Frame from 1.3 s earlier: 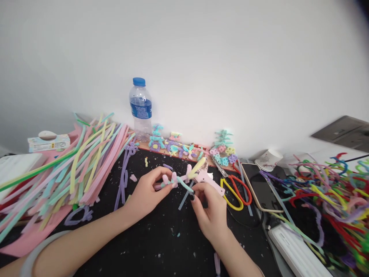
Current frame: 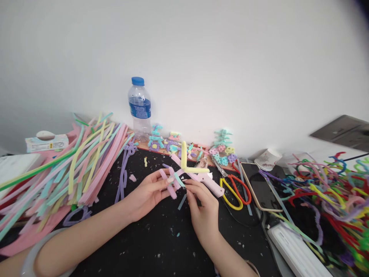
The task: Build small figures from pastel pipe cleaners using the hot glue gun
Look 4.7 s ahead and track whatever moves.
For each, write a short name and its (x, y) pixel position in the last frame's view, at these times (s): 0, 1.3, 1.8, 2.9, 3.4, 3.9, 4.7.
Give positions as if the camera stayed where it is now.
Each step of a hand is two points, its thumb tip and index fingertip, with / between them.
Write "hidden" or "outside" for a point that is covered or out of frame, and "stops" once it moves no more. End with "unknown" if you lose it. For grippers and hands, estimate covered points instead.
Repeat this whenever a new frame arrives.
pink, teal and yellow pipe cleaner figure: (178, 175) (182, 178) (181, 192) (177, 194) (176, 193) (177, 195) (166, 172)
left hand: (174, 178)/(175, 176) (175, 182)/(175, 178) (176, 185)/(176, 177) (179, 192)/(181, 182) (178, 186)/(180, 181) (179, 190)/(180, 186) (165, 167)/(166, 162)
right hand: (189, 190)/(182, 188) (186, 189)/(184, 193) (195, 192)/(191, 190) (193, 192)/(187, 192) (194, 192)/(188, 193) (191, 193)/(185, 193) (211, 185)/(212, 171)

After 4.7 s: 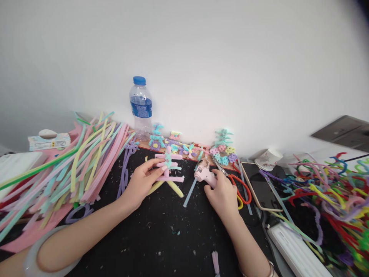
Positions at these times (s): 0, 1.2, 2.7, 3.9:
pink, teal and yellow pipe cleaner figure: (167, 171) (172, 175) (171, 175) (179, 191)
pale pink hot glue gun: (205, 175) (202, 184) (215, 168) (205, 172)
left hand: (167, 166)/(167, 161) (171, 173)/(170, 167) (168, 167)/(165, 167) (179, 184)/(174, 185)
right hand: (212, 184)/(213, 171) (195, 190)/(191, 186) (212, 176)/(212, 167) (194, 187)/(193, 188)

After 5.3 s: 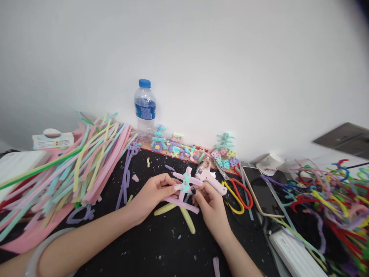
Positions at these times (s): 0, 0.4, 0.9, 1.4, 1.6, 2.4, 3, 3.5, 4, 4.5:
pink, teal and yellow pipe cleaner figure: (183, 195) (180, 192) (180, 194) (181, 197) (181, 200) (182, 206) (181, 207) (181, 205) (186, 197) (186, 208)
left hand: (180, 185)/(175, 187) (178, 182)/(174, 187) (182, 192)/(176, 184) (182, 197)/(177, 188) (183, 199)/(178, 193) (183, 204)/(182, 191) (183, 204)/(183, 194) (183, 199)/(182, 199) (184, 199)/(183, 188) (188, 203)/(193, 210)
right hand: (194, 190)/(193, 192) (194, 194)/(193, 195) (193, 199)/(190, 200) (194, 196)/(188, 197) (195, 193)/(188, 195) (190, 191)/(187, 193) (192, 196)/(186, 199) (199, 195)/(189, 189) (200, 186)/(198, 186) (199, 189)/(198, 188)

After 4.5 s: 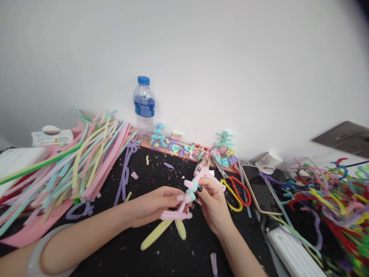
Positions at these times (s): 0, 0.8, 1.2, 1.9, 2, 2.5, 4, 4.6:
pink, teal and yellow pipe cleaner figure: (184, 205) (182, 197) (184, 199) (183, 199) (183, 198) (182, 199) (183, 200) (186, 201)
left hand: (186, 199)/(191, 206) (184, 196)/(174, 205) (186, 192)/(188, 191) (185, 191)/(185, 189) (185, 191)/(185, 188) (185, 190)/(187, 189) (185, 195)/(185, 194) (187, 199)/(185, 196)
right hand: (197, 186)/(196, 185) (189, 193)/(185, 189) (190, 191)/(186, 185) (191, 192)/(185, 185) (191, 191)/(185, 185) (190, 192)/(186, 190) (197, 191)/(195, 199) (195, 193)/(191, 202)

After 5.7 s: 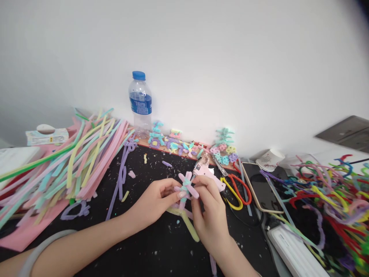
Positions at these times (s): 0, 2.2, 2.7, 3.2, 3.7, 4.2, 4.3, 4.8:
pink, teal and yellow pipe cleaner figure: (183, 199) (170, 181) (170, 180) (170, 180) (174, 194) (175, 196) (175, 196) (174, 193)
pale pink hot glue gun: (206, 173) hidden (207, 185) (225, 173) (200, 173) (205, 177) stops
left hand: (186, 193)/(185, 195) (170, 173)/(164, 180) (170, 173)/(164, 180) (170, 172)/(165, 179) (176, 183)/(168, 191) (178, 186)/(169, 193) (179, 186)/(169, 192) (177, 183)/(167, 190)

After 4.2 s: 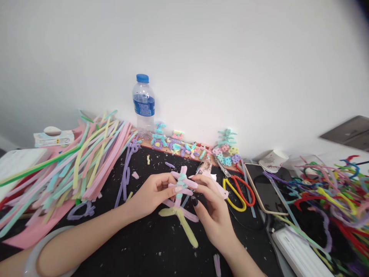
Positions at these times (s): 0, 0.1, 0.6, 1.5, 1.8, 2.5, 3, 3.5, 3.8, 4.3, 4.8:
pink, teal and yellow pipe cleaner figure: (179, 197) (179, 197) (178, 194) (179, 191) stops
left hand: (182, 187)/(173, 194) (182, 187)/(173, 193) (181, 184)/(171, 191) (180, 183)/(172, 192) (179, 182)/(171, 191) (180, 184)/(180, 189) stops
right hand: (196, 200)/(188, 188) (196, 200)/(189, 188) (198, 201)/(189, 189) (191, 207)/(183, 188) (188, 211)/(181, 190) (190, 206)/(184, 186) (188, 206)/(183, 186) (187, 206)/(182, 188) stops

